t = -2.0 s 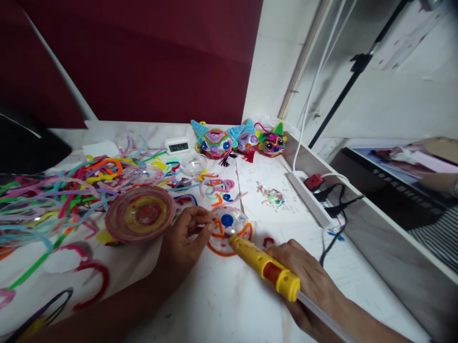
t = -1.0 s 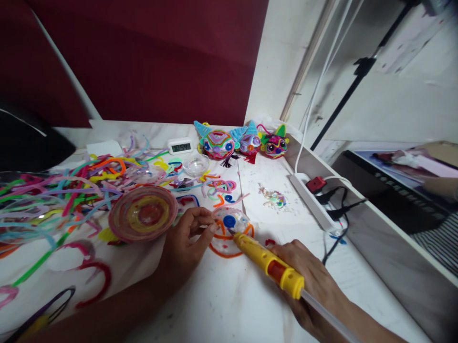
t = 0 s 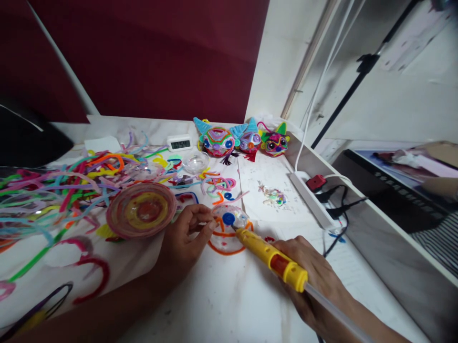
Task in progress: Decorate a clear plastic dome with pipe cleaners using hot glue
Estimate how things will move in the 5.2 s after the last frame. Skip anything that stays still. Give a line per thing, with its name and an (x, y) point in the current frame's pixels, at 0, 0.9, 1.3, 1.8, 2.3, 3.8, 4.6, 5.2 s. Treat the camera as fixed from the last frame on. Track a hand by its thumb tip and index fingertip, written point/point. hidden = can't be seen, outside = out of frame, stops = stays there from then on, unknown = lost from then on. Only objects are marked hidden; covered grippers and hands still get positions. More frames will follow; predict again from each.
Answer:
yellow hot glue gun: (273, 257) (278, 263) (274, 257) (267, 267) (290, 239) (286, 291) stops
left hand: (214, 222)/(208, 214) (214, 223)/(208, 214) (214, 223)/(208, 214) (214, 223)/(208, 214) (211, 222)/(205, 214) (217, 236)/(219, 233) (220, 234)/(224, 229) (217, 234)/(226, 226)
right hand: (285, 275)/(272, 256) (293, 279)/(276, 266) (286, 274)/(272, 254) (280, 279)/(263, 260) (286, 264)/(277, 259) (234, 245)/(235, 242) (240, 238)/(238, 236) (239, 237)/(238, 229)

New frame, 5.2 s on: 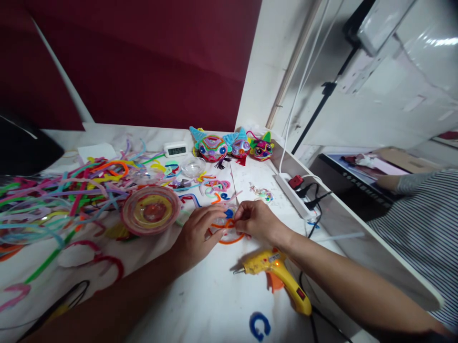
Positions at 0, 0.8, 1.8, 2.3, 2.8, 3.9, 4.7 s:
left hand: (219, 227)/(227, 219) (222, 225)/(226, 213) (222, 227)/(225, 210) (225, 227)/(225, 206) (229, 226)/(220, 203) (229, 227)/(221, 202) (227, 222)/(219, 204)

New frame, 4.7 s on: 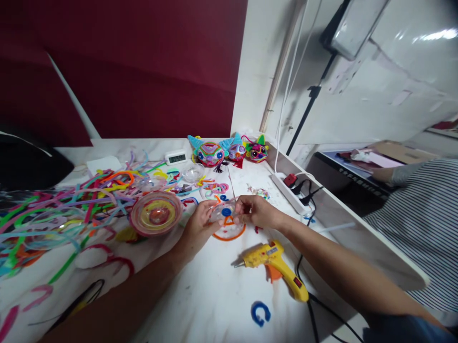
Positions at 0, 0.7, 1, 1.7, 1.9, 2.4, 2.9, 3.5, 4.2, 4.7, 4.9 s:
left hand: (225, 220)/(218, 204) (221, 219)/(218, 206) (218, 229)/(231, 222) (222, 232)/(234, 224) (220, 230)/(229, 222) (208, 209)/(205, 211) (222, 221)/(218, 206) (218, 217)/(211, 204) (217, 222)/(223, 219) (264, 268)/(260, 265) (261, 263)/(256, 265)
right hand: (235, 222)/(238, 214) (237, 219)/(239, 215) (251, 219)/(236, 215) (241, 229)/(234, 224) (244, 225)/(237, 220) (263, 211)/(269, 214) (274, 211)/(279, 215) (287, 214)/(292, 223) (275, 231)/(278, 238) (265, 261)/(263, 268) (264, 262)/(264, 268)

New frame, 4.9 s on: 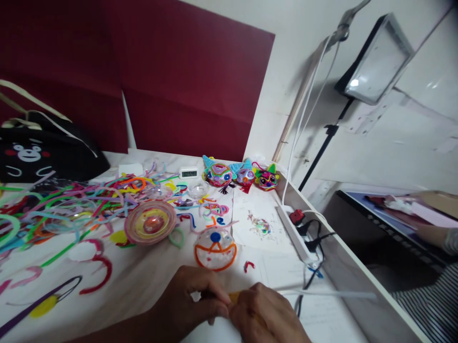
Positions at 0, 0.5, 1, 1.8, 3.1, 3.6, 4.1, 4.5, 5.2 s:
clear plastic dome with orange and blue trim: (215, 248) (215, 248) (215, 248) (215, 248) (214, 250) (214, 248) (227, 227) (230, 230) (205, 252)
left hand: (232, 311)/(227, 313) (229, 304)/(215, 319) (218, 284)/(215, 297) (199, 232)/(194, 230) (195, 230)/(197, 228) (194, 228)/(194, 224) (200, 234)/(198, 229) (202, 231)/(210, 234) (192, 257)/(190, 262)
right hand: (236, 311)/(234, 320) (238, 332)/(223, 318) (248, 311)/(246, 300) (263, 273)/(258, 275) (221, 274)/(220, 224) (217, 272)/(214, 216) (229, 250)/(233, 191) (231, 254)/(238, 189) (207, 280)/(209, 212)

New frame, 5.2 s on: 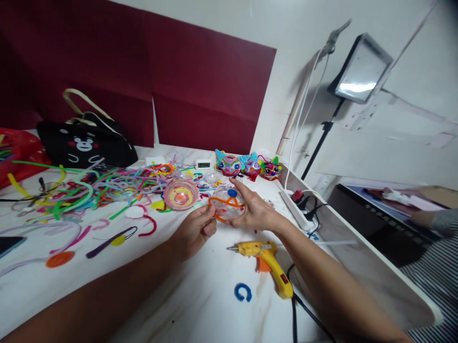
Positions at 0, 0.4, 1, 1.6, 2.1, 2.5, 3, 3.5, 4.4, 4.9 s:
clear plastic dome with orange and blue trim: (228, 203) (223, 207) (218, 209) (223, 204) (233, 206) (238, 210) (244, 209) (237, 223) (243, 221) (246, 224)
left hand: (219, 206)/(216, 211) (217, 208)/(216, 214) (217, 209)/(214, 216) (209, 207)/(209, 208) (219, 212)/(218, 217) (222, 219)/(229, 219) unknown
right hand: (229, 223)/(229, 178) (224, 213)/(222, 210) (222, 212)/(225, 215) (254, 210)/(253, 211) (257, 205)/(249, 201) (258, 207)/(259, 210) (264, 207)/(262, 206) (257, 214)/(254, 216) (264, 210)/(261, 212) (264, 211)/(261, 214)

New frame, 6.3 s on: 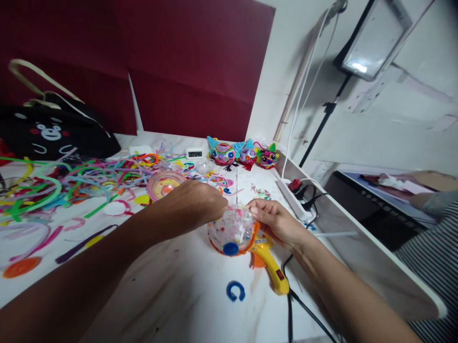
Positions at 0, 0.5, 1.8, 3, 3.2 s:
clear plastic dome with orange and blue trim: (233, 228) (237, 216) (220, 216) (219, 221) (219, 221)
right hand: (251, 211)/(246, 216) (260, 202)/(256, 205) (244, 215)/(242, 215) (240, 218)/(239, 224) (240, 218)/(239, 224)

